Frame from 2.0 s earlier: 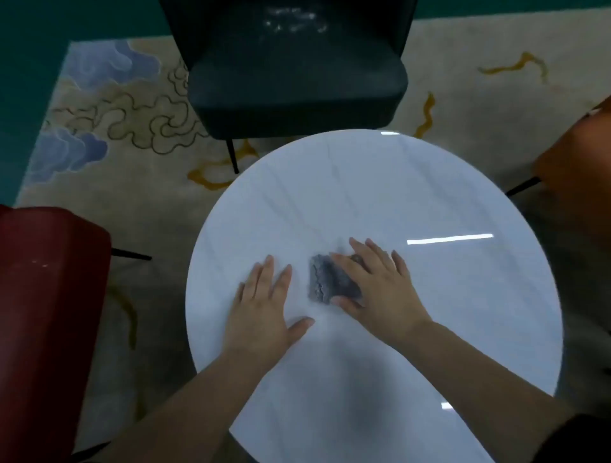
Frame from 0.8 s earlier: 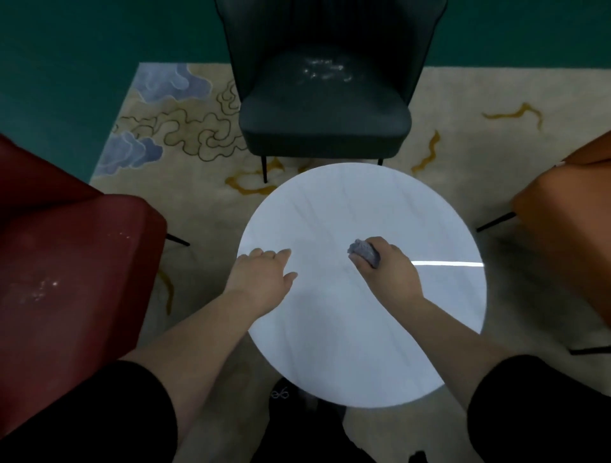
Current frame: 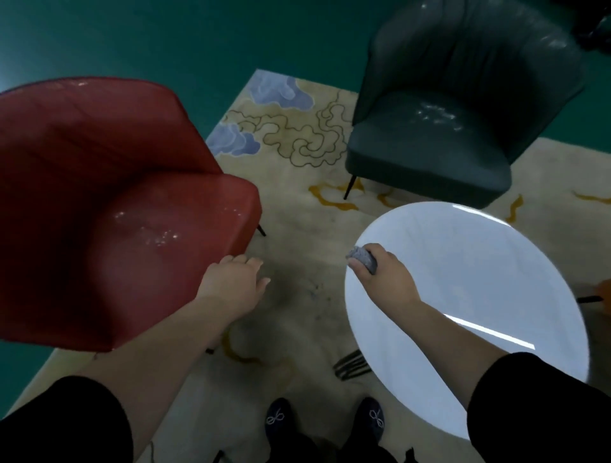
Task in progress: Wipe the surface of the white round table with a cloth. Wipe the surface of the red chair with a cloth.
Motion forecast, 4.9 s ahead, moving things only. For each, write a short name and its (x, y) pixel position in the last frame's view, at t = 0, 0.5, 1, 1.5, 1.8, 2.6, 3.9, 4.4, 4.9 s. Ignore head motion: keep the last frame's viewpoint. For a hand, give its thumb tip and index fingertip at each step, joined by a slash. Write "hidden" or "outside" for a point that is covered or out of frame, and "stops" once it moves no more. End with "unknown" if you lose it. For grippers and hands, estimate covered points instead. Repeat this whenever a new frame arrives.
small blue-grey cloth: (364, 260) (247, 236) (169, 203) (113, 210) (109, 209) (130, 216) (120, 213) (132, 203) (148, 179)
left hand: (268, 273)/(259, 256) (147, 287)/(141, 271) (104, 261)/(90, 245) (47, 256)/(41, 238) (44, 249)/(37, 231) (110, 234)/(95, 226) (110, 233)/(103, 227) (112, 227)/(106, 220) (116, 227)/(106, 219)
right hand: (351, 258)/(361, 253) (231, 237)/(242, 229) (155, 208)/(165, 197) (98, 213)/(114, 204) (96, 212)/(111, 201) (125, 223)/(127, 208) (126, 220)/(114, 213) (136, 209)/(126, 202) (147, 185)/(146, 176)

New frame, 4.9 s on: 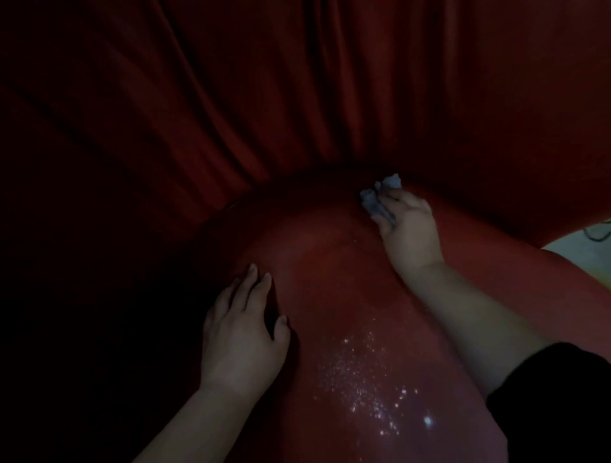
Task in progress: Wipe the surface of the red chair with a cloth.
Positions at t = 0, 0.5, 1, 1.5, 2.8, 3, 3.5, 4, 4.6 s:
small blue-grey cloth: (382, 200) (346, 233) (368, 228) (363, 233) (361, 331) (366, 310) (338, 339) (322, 361) (360, 409)
left hand: (283, 313)/(263, 270) (281, 314)/(263, 270) (280, 314)/(262, 268) (283, 318)/(263, 268) (270, 348)/(285, 296) (262, 354)/(281, 303) (250, 397)/(274, 333) (235, 395)/(263, 334) (260, 411)/(287, 350)
right hand: (374, 215)/(376, 189) (342, 250)/(339, 221) (359, 244)/(354, 217) (354, 244)/(353, 231) (362, 341)/(346, 327) (364, 331)/(351, 310) (338, 355)/(321, 332) (317, 399)/(292, 370) (369, 447)/(334, 414)

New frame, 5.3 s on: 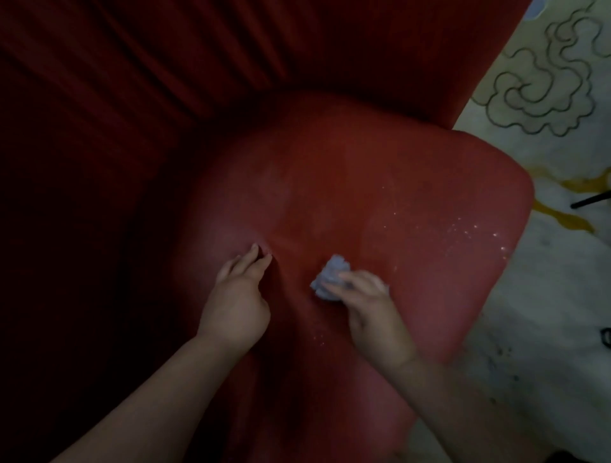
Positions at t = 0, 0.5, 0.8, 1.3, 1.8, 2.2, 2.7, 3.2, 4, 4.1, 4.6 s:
small blue-grey cloth: (335, 279) (321, 318) (306, 287) (318, 294) (326, 282) (349, 262) (357, 221) (351, 194) (426, 193) (420, 218) (439, 229)
left hand: (251, 290)/(265, 243) (252, 307)/(266, 261) (237, 325)/(259, 276) (243, 324)/(260, 277) (268, 312)/(285, 269) (307, 292)/(323, 252) (319, 267)/(334, 227) (329, 264)/(340, 230) (385, 252)/(393, 215) (386, 247)/(396, 213) (400, 267)/(410, 213)
right hand: (352, 302)/(324, 282) (337, 341)/(308, 326) (315, 309)/(290, 294) (330, 320)/(306, 303) (338, 303)/(320, 295) (358, 282)/(337, 273) (361, 239)/(340, 230) (353, 212)/(333, 203) (434, 211)/(417, 197) (426, 235)/(409, 223) (450, 251)/(428, 231)

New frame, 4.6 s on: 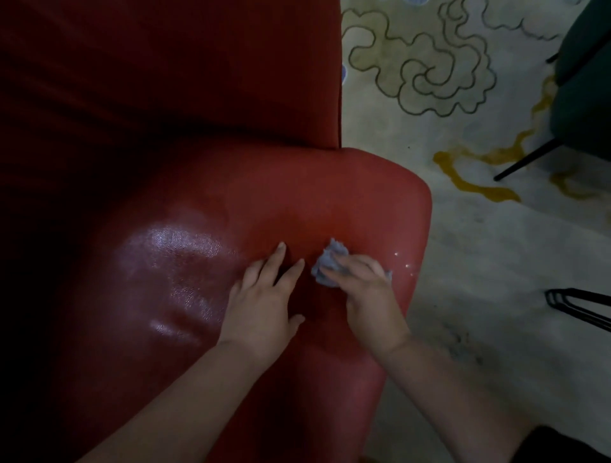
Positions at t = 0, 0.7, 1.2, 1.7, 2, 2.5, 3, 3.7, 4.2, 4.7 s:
small blue-grey cloth: (335, 263) (372, 244) (375, 273) (388, 295) (405, 273) (401, 280) (392, 300) (375, 297) (339, 337) (291, 382)
left hand: (304, 313)/(301, 253) (320, 320)/(306, 251) (321, 321)/(305, 251) (321, 321)/(306, 251) (321, 321)/(304, 252) (321, 321)/(305, 251) (320, 321)/(305, 251) (274, 321)/(278, 268) (217, 391)/(230, 329) (172, 459)/(196, 394)
right hand: (349, 286)/(325, 268) (373, 266)/(360, 247) (357, 278)/(368, 271) (369, 286)/(384, 292) (393, 262)/(403, 272) (385, 266)/(401, 276) (377, 288)/(387, 296) (360, 291)/(371, 290) (323, 343)/(337, 326) (285, 398)/(279, 373)

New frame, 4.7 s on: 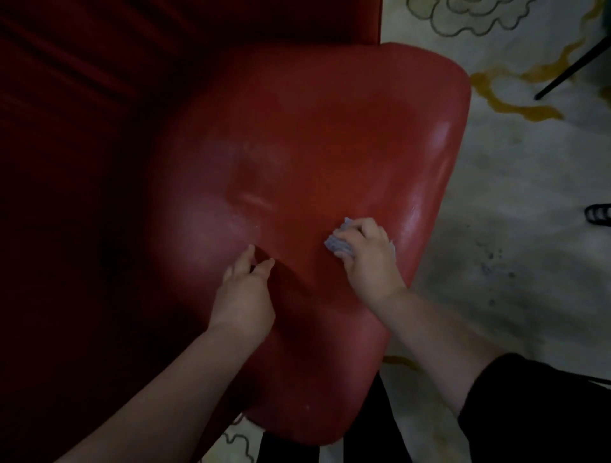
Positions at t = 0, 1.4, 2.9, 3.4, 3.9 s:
small blue-grey cloth: (345, 241) (316, 346) (305, 340) (316, 307) (314, 269)
left hand: (255, 291)/(267, 250) (251, 401)/(264, 351) (256, 399)/(263, 353) (256, 385)/(257, 334) (214, 393)/(199, 322)
right hand: (340, 253)/(335, 234) (316, 360)/(300, 344) (313, 361)/(297, 357) (324, 319)/(303, 315) (323, 283)/(288, 260)

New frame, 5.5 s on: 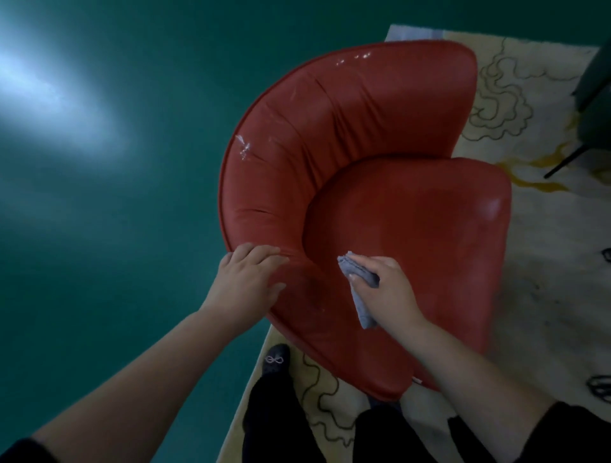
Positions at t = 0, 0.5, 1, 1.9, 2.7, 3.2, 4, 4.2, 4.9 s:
small blue-grey cloth: (360, 284) (338, 297) (317, 299) (312, 307) (343, 313) (313, 295) (253, 254) (273, 259) (299, 272)
left hand: (282, 285)/(285, 255) (271, 305)/(299, 257) (271, 317)/(298, 272) (274, 321)/(301, 271) (276, 322)/(305, 269) (241, 267)/(261, 217) (228, 257)/(251, 214) stops
right hand: (352, 275)/(347, 255) (336, 284)/(334, 266) (306, 300)/(308, 284) (301, 296)/(305, 284) (336, 293)/(345, 288) (308, 280)/(314, 266) (240, 259)/(239, 248) (263, 261)/(260, 251) (295, 255)/(296, 250)

